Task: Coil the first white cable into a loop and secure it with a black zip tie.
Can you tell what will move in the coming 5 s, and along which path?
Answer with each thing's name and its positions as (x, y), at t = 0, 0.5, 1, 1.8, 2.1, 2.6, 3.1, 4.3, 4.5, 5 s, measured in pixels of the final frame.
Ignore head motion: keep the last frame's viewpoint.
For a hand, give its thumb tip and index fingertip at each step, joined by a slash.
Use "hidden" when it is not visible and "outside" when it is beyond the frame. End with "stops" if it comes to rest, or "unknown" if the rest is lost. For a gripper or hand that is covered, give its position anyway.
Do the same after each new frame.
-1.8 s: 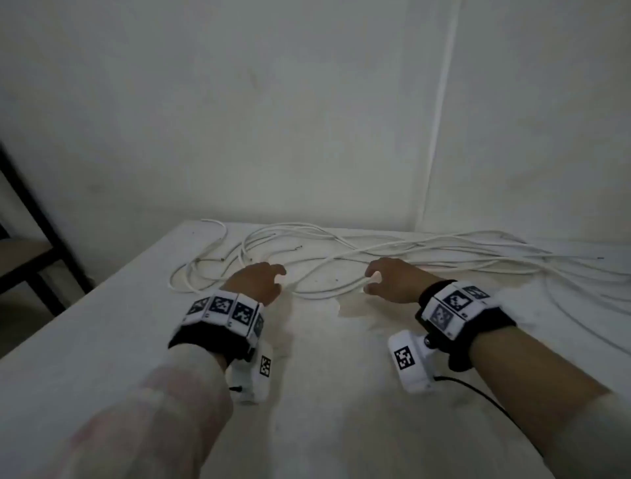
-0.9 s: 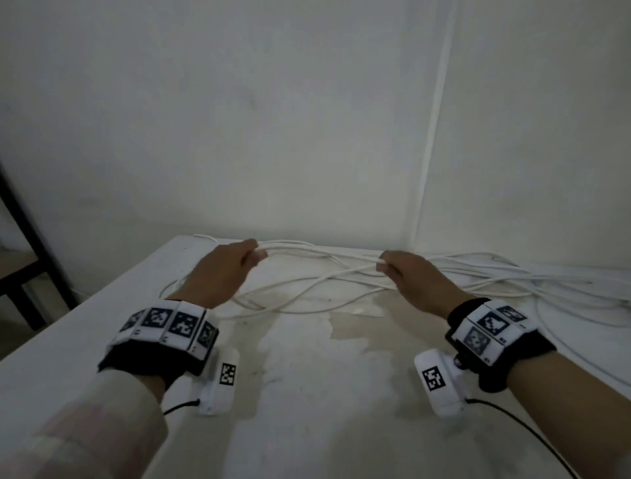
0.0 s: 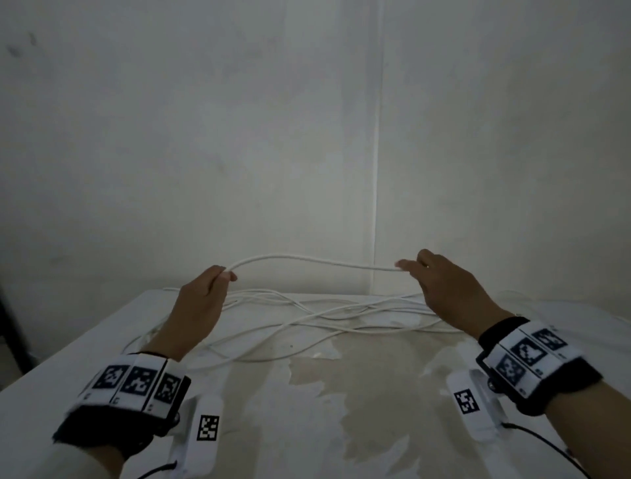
first white cable: (320, 261) (303, 306) (317, 313) (326, 325) (329, 321) (348, 319) (343, 321) (355, 337) (349, 325) (342, 314)
left hand: (222, 270)/(236, 280) (279, 271)/(287, 267) (311, 277)/(323, 305) (312, 284)/(322, 306) (323, 288)/(325, 304) (310, 300)/(322, 310) (338, 306)/(335, 312) (346, 322)/(328, 339) (333, 302)/(329, 326) (328, 293)/(321, 320)
right hand: (426, 288)/(402, 266) (349, 298)/(331, 304) (323, 274)/(327, 283) (323, 282)/(323, 298) (333, 285)/(330, 296) (349, 287)/(351, 297) (343, 285)/(351, 295) (354, 301)/(363, 311) (350, 290)/(356, 298) (349, 284)/(356, 293)

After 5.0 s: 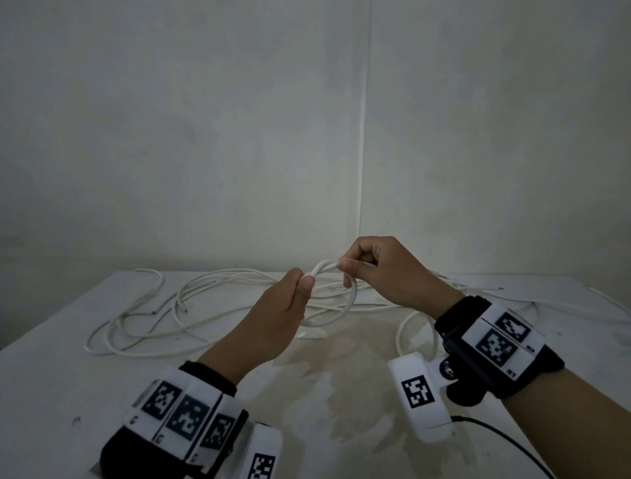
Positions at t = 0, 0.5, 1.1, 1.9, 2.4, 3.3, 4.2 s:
first white cable: (328, 293) (291, 262) (269, 268) (306, 305) (311, 294) (251, 246) (309, 269)
left hand: (312, 272)/(305, 300) (256, 250)/(250, 273) (242, 242)/(239, 266) (296, 271)/(294, 302) (293, 258)/(291, 287) (208, 220)/(216, 243) (297, 261)/(308, 286)
right hand: (335, 261)/(343, 271) (362, 247)/(358, 246) (335, 314)/(325, 306) (305, 270)/(309, 271) (316, 250)/(314, 279) (353, 268)/(343, 260) (290, 302)/(299, 301)

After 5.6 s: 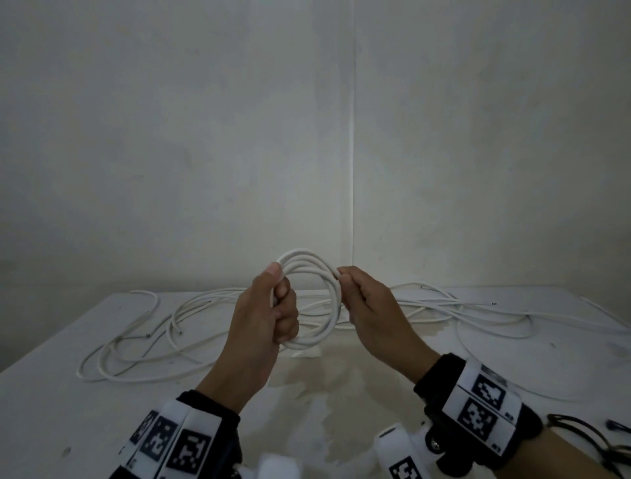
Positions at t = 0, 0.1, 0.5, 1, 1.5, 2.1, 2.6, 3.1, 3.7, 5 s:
first white cable: (308, 298) (305, 292) (317, 304) (328, 344) (322, 334) (316, 324) (326, 322) (346, 325) (351, 345) (389, 347)
left hand: (277, 261)/(280, 295) (271, 256)/(277, 288) (283, 289)/(305, 308) (311, 282)/(309, 329) (298, 279)/(294, 319) (289, 271)/(287, 309) (295, 274)/(304, 314) (314, 287)/(336, 315) (342, 288)/(328, 322) (365, 298)/(382, 332)
right hand: (336, 272)/(324, 288) (343, 271)/(322, 286) (338, 272)/(329, 282) (323, 298)/(319, 309) (332, 283)/(327, 293) (320, 298)/(311, 306) (340, 265)/(323, 294) (347, 257)/(347, 295) (342, 259)/(340, 294) (398, 304)/(381, 292)

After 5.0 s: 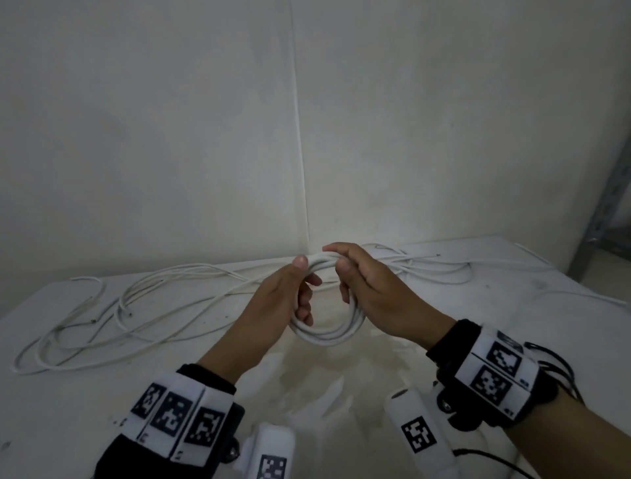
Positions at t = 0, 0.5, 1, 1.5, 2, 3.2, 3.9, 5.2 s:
first white cable: (327, 299) (388, 334) (412, 338) (399, 324) (355, 314) (313, 315) (307, 320) (302, 316)
black zip tie: hidden (566, 360) (522, 356) (510, 335) (387, 323) (304, 308) (295, 288) (289, 288)
left hand: (302, 255)/(321, 286) (368, 288)/(373, 317) (394, 293)/(398, 321) (382, 285)/(386, 310) (338, 278)/(340, 286) (292, 277)/(302, 264) (286, 273)/(303, 266) (281, 269)/(298, 264)
right hand: (334, 258)/(319, 248) (423, 307)/(407, 286) (512, 358)/(536, 367) (498, 341)/(500, 328) (380, 326)/(386, 324) (310, 319)/(303, 322) (304, 288)/(307, 307) (295, 296)/(298, 308)

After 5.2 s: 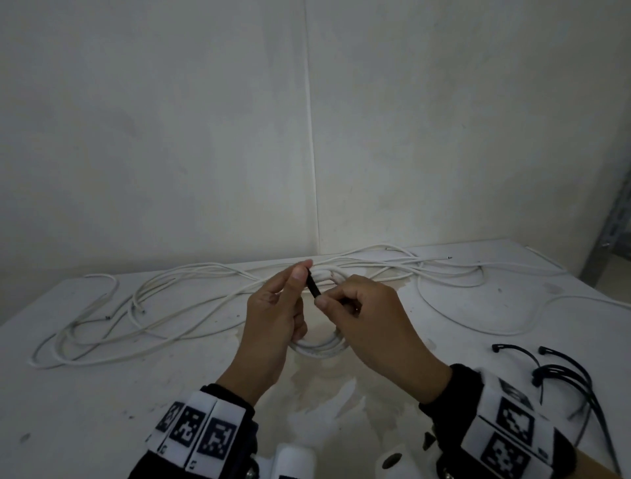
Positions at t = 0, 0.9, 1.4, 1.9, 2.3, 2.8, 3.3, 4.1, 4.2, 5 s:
first white cable: (320, 316) (333, 340) (329, 342) (324, 356) (310, 325) (309, 320) (290, 321) (193, 353) (157, 371) outside
black zip tie: (314, 286) (335, 292) (338, 272) (337, 279) (317, 254) (315, 253) (295, 254) (203, 287) (169, 303) outside
left hand: (301, 269)/(316, 264) (332, 297)/(335, 292) (333, 292)/(337, 297) (335, 308)/(335, 318) (304, 270)/(307, 284) (289, 290)/(304, 289) (272, 296)/(279, 310) (175, 329)/(186, 332) (142, 345)/(151, 355) outside
right hand: (314, 296)/(316, 308) (331, 264)/(329, 281) (321, 267)/(325, 281) (324, 262)/(333, 279) (319, 276)/(312, 295) (324, 275)/(307, 274) (301, 279)/(283, 270) (218, 325)/(223, 290) (213, 329)/(221, 295) (188, 363)/(205, 334)

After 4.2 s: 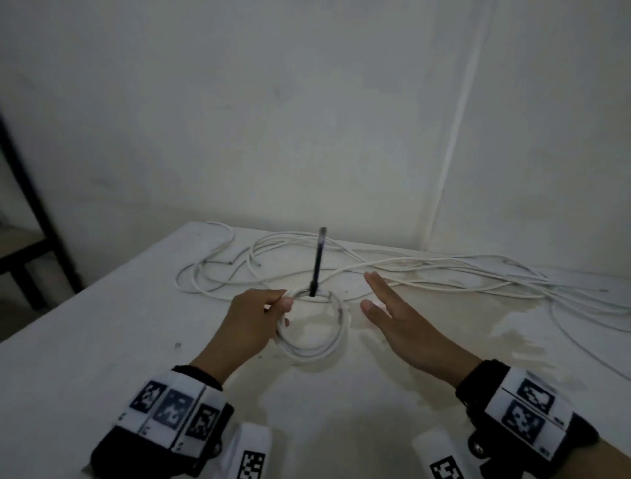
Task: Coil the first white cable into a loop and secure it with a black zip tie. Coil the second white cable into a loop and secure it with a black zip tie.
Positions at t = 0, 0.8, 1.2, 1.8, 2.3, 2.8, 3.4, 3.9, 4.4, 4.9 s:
first white cable: (310, 324) (132, 314) (136, 317) (128, 318) stops
black zip tie: (318, 264) (151, 282) (158, 283) stops
second white cable: (355, 266) (355, 266) (355, 266) (355, 266) (322, 280) (335, 237) (377, 257) (428, 242) (424, 248) (388, 268)
left hand: (289, 296)/(293, 307) (115, 296)/(121, 301) (134, 293)/(123, 293) (230, 290)/(238, 279) (265, 292)/(267, 295) (295, 247)/(289, 258) (365, 255)/(366, 255) (348, 239)/(336, 249) (319, 243)/(320, 259) (347, 221)/(363, 226)
right hand: (359, 299)/(361, 268) (309, 323)/(320, 300) (328, 306)/(335, 289) (336, 296)/(339, 278) (326, 293)/(323, 261) (365, 241)/(373, 251) (382, 257)/(381, 259) (496, 245)/(493, 262) (514, 250)/(506, 255) (429, 295)/(428, 298)

